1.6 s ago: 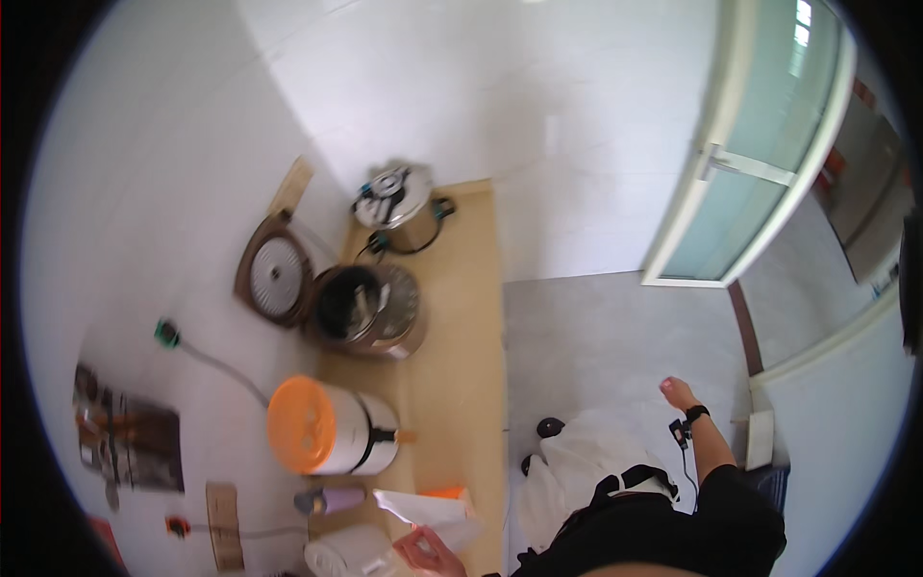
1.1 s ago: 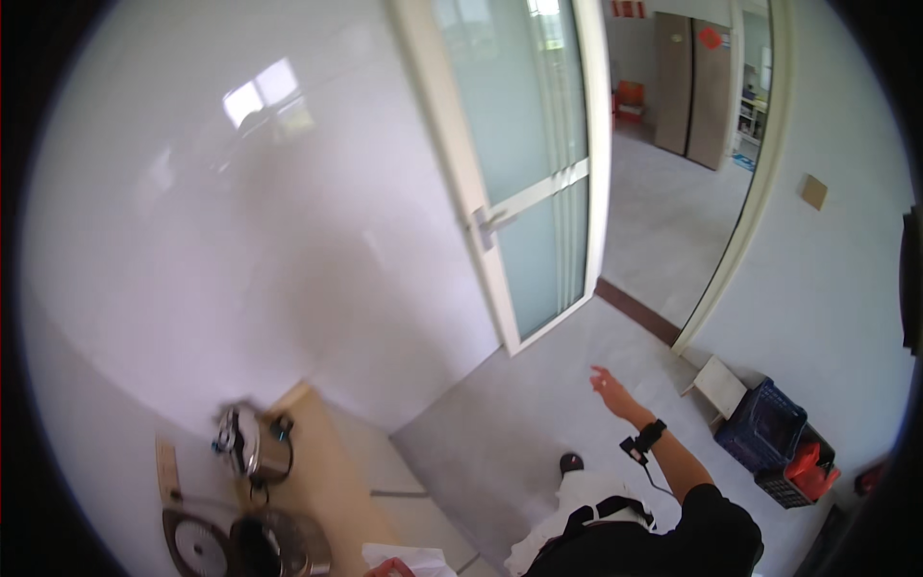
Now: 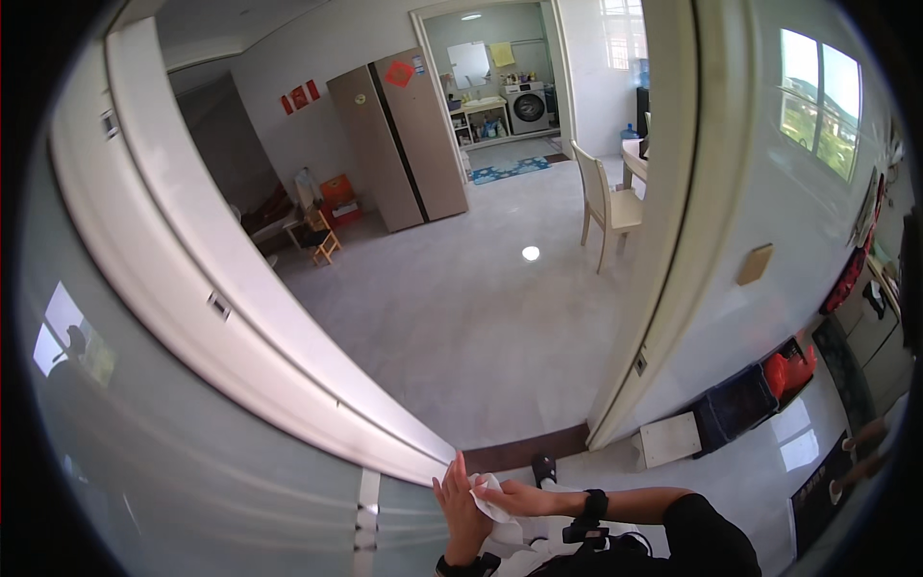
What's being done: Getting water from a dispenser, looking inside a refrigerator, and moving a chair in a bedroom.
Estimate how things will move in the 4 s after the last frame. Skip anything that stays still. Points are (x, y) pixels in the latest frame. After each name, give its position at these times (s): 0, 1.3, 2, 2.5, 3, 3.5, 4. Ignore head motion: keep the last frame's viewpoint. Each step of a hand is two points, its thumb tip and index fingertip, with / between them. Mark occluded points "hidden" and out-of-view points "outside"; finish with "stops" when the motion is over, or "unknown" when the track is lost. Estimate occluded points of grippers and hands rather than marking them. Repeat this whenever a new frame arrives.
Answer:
white paper tissue: (493, 505) (472, 203) (501, 145) (508, 125) (490, 105) (511, 111) (518, 105)
left hand: (484, 486)/(460, 460) (489, 216)/(494, 218) (507, 151)/(505, 150) (512, 124)/(508, 120) (491, 105)/(490, 105) (509, 104)/(508, 105) (517, 100)/(518, 103)
right hand: (479, 491)/(486, 507) (473, 194)/(479, 208) (502, 144)/(502, 154) (512, 125)/(502, 126) (504, 118)/(496, 122) (502, 116)/(500, 118) (512, 108)/(511, 109)

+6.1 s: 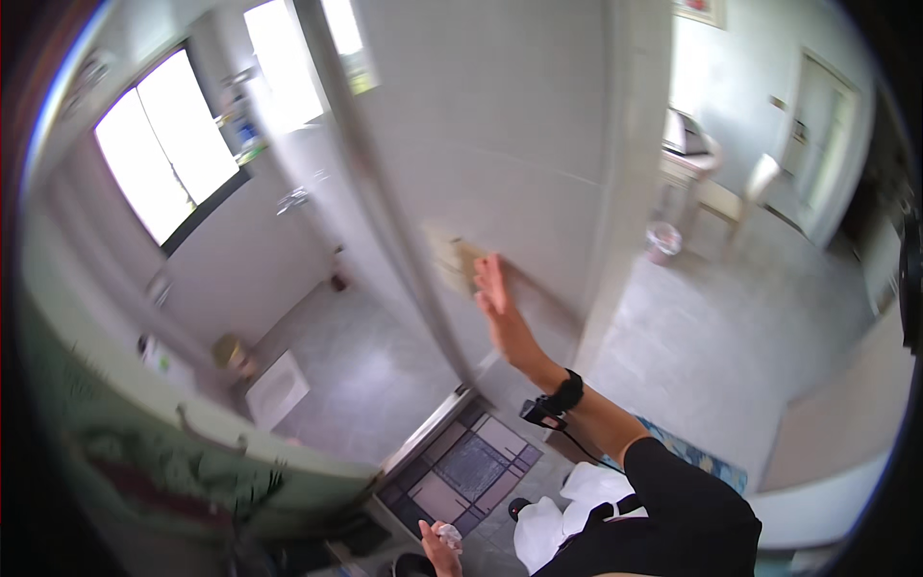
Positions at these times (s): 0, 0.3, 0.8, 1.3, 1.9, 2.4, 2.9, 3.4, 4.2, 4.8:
white paper tissue: (448, 535) (494, 488) (633, 390) hidden hidden (592, 205) (532, 160) (504, 147) (494, 142) (506, 129)
left hand: (420, 523)/(441, 530) (477, 469)/(491, 471) (643, 387)/(634, 380) (673, 307)/(683, 304) (621, 222)/(616, 225) (589, 199)/(588, 205) (532, 158)/(530, 160) (500, 148)/(499, 148) (487, 146)/(487, 147) (501, 134)/(501, 136)
right hand: (477, 301)/(495, 262) (529, 433)/(517, 421) (736, 344)/(726, 345) (714, 295)/(706, 288) (730, 218)/(729, 218) (594, 159)/(592, 161) (548, 143)/(543, 143) (471, 156)/(464, 158) (432, 206)/(421, 213) (444, 188)/(442, 200)

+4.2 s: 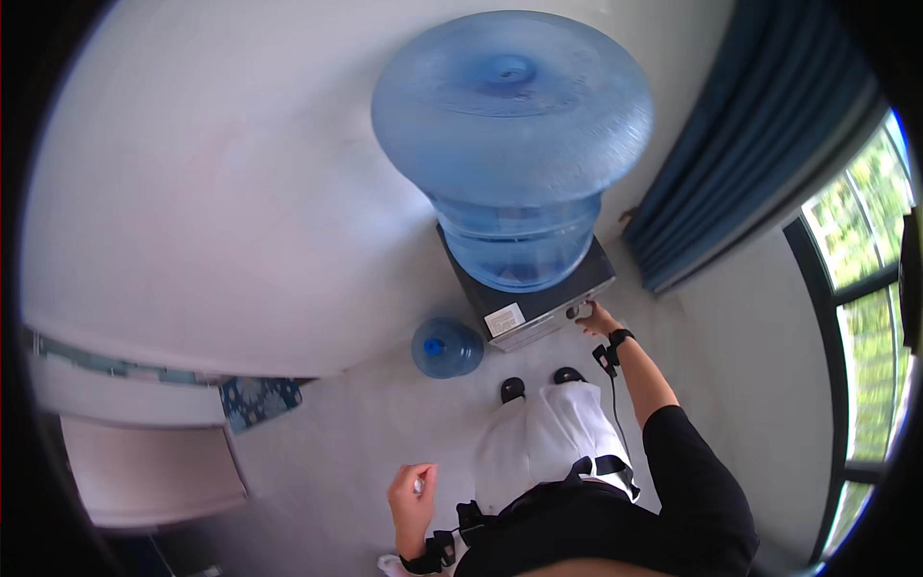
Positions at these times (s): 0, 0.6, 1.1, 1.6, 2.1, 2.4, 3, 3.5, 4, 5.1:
white paper tissue: (418, 486) (546, 542) hidden hidden hidden hidden (563, 556) (579, 558) (580, 534) (579, 529)
water dispenser's upper door: (545, 326) (559, 341) (515, 391) stops
left hand: (434, 470)/(431, 469) (546, 526)/(545, 524) (562, 550)/(561, 549) (589, 557)/(587, 556) (599, 552)/(601, 552) (593, 550)/(593, 549) (559, 549)/(557, 545) (573, 548)/(573, 546) (571, 525)/(569, 524) (572, 519)/(569, 517)
right hand: (576, 323)/(587, 302) (607, 357)/(596, 347) (593, 350)/(587, 344) (533, 339)/(537, 310) (523, 324)/(529, 307) (531, 328)/(536, 313) (534, 310)/(546, 320) (536, 308)/(551, 320) (536, 309)/(549, 311) (537, 312)/(554, 319)

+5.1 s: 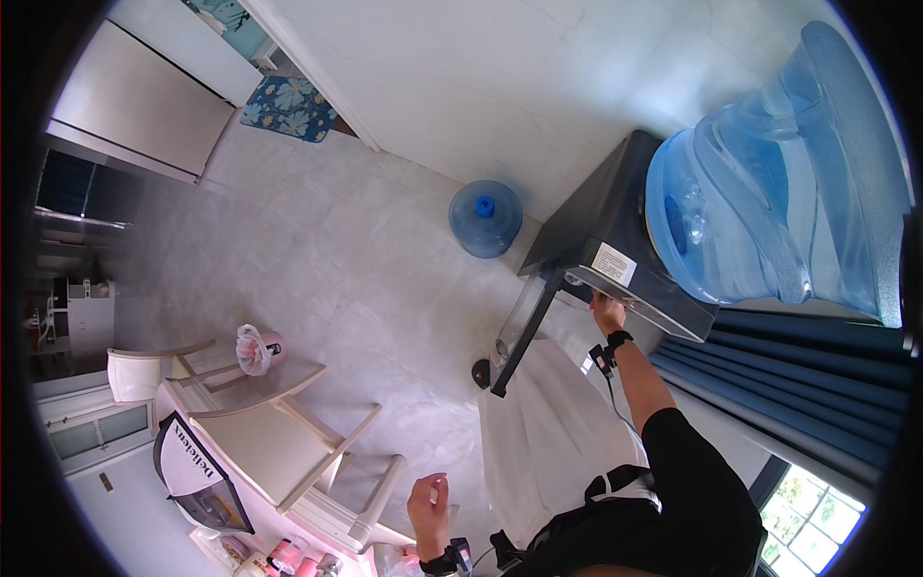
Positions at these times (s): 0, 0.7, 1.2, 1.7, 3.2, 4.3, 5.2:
white paper tissue: (438, 498) (440, 490) (445, 487) hidden hidden hidden (456, 368)
clear plastic cup: hidden (585, 304) (579, 317) (571, 333) hidden hidden hidden
left hand: (442, 483)/(442, 478) (448, 479)/(446, 472) (445, 498)/(443, 491) (442, 466)/(443, 461) (482, 376)/(480, 349) (479, 357)/(481, 344) (465, 377)/(461, 359)
right hand: (592, 288)/(594, 308) (574, 304)/(586, 303) (568, 291)/(577, 287) (572, 347)/(581, 317) unknown

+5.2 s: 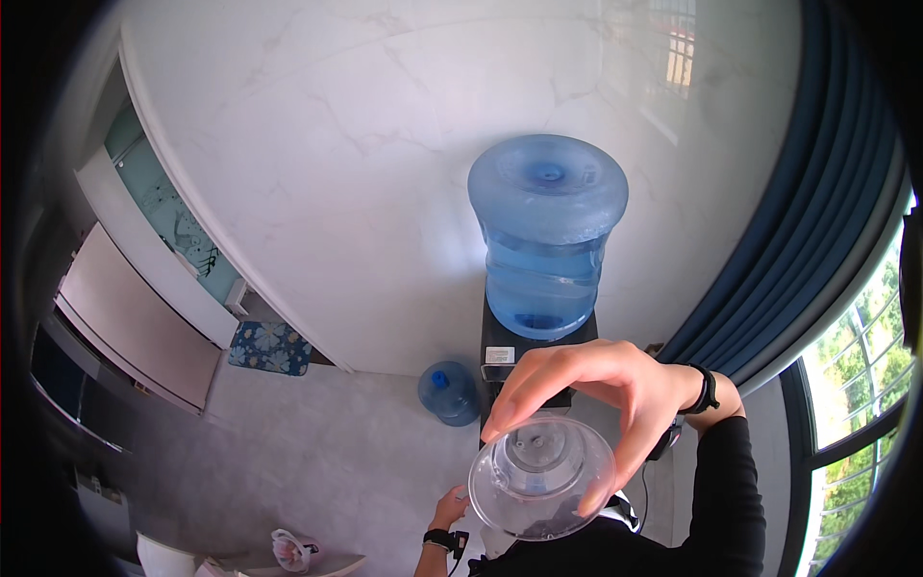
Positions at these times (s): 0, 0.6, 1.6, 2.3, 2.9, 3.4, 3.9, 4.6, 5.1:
white paper tissue: (463, 493) hidden hidden hidden (474, 541) (488, 573) (478, 576) outside outside
water dispenser's upper door: (486, 418) (486, 418) (486, 418) (486, 418) (486, 418) (486, 418) (486, 418) (524, 423) hidden
clear plastic cup: (542, 473) (625, 550) outside (555, 433) (532, 410) hidden hidden hidden hidden
left hand: (472, 496)/(465, 487) (475, 491)/(470, 480) (481, 479)/(476, 466) (480, 496)/(469, 483) (482, 537)/(469, 526) (483, 570)/(474, 565) (479, 569)/(473, 564) outside outside
right hand: (585, 509)/(508, 421) outside/(588, 568) outside (581, 476)/(523, 394) (523, 424)/(532, 404) (529, 414)/(536, 406) (532, 419)/(536, 415) (526, 431)/(526, 421) (409, 439)/(403, 433)

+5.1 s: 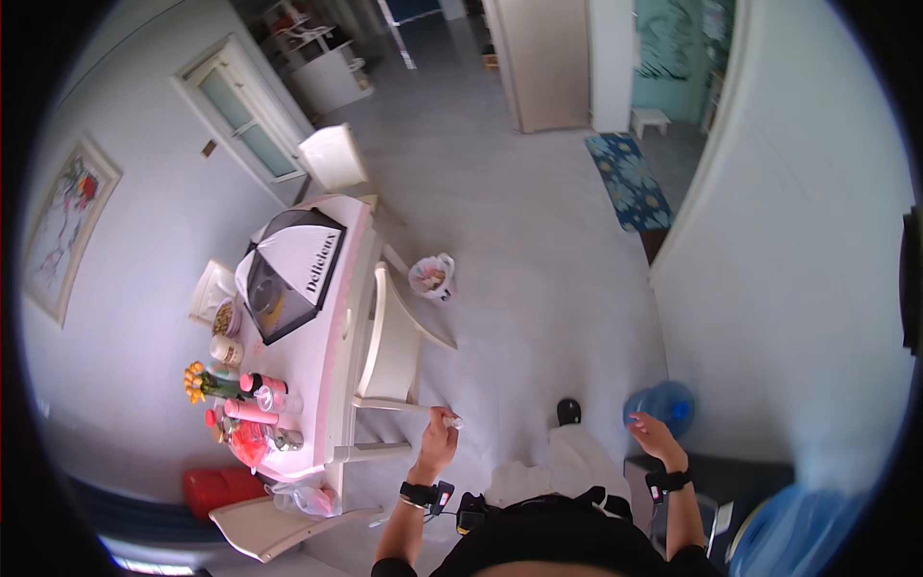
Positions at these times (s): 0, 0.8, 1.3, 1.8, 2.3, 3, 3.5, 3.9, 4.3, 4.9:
white paper tissue: (451, 423) (470, 305) (444, 241) hidden hidden hidden hidden hidden hidden hidden
right refrigerator door with red decoration: hidden (501, 44) (501, 44) (501, 44) (501, 44) (501, 44) (537, 13) (545, 17) (531, 23) (466, 42)
left hand: (455, 428)/(447, 415) (490, 317)/(492, 310) (437, 271)/(436, 271) (414, 212)/(411, 212) (401, 139)/(400, 138) (402, 80)/(403, 79) (401, 71)/(402, 72) (415, 53)/(416, 53) (425, 45)/(425, 46) (450, 35)/(450, 35)
right hand: (629, 431)/(632, 419) (468, 293)/(461, 308) (429, 233)/(438, 238) (446, 184)/(445, 187) (456, 111)/(457, 112) (471, 62)/(472, 58) (500, 32)/(503, 27) (511, 28)/(516, 28) (502, 32)/(509, 30) (440, 51)/(444, 49)

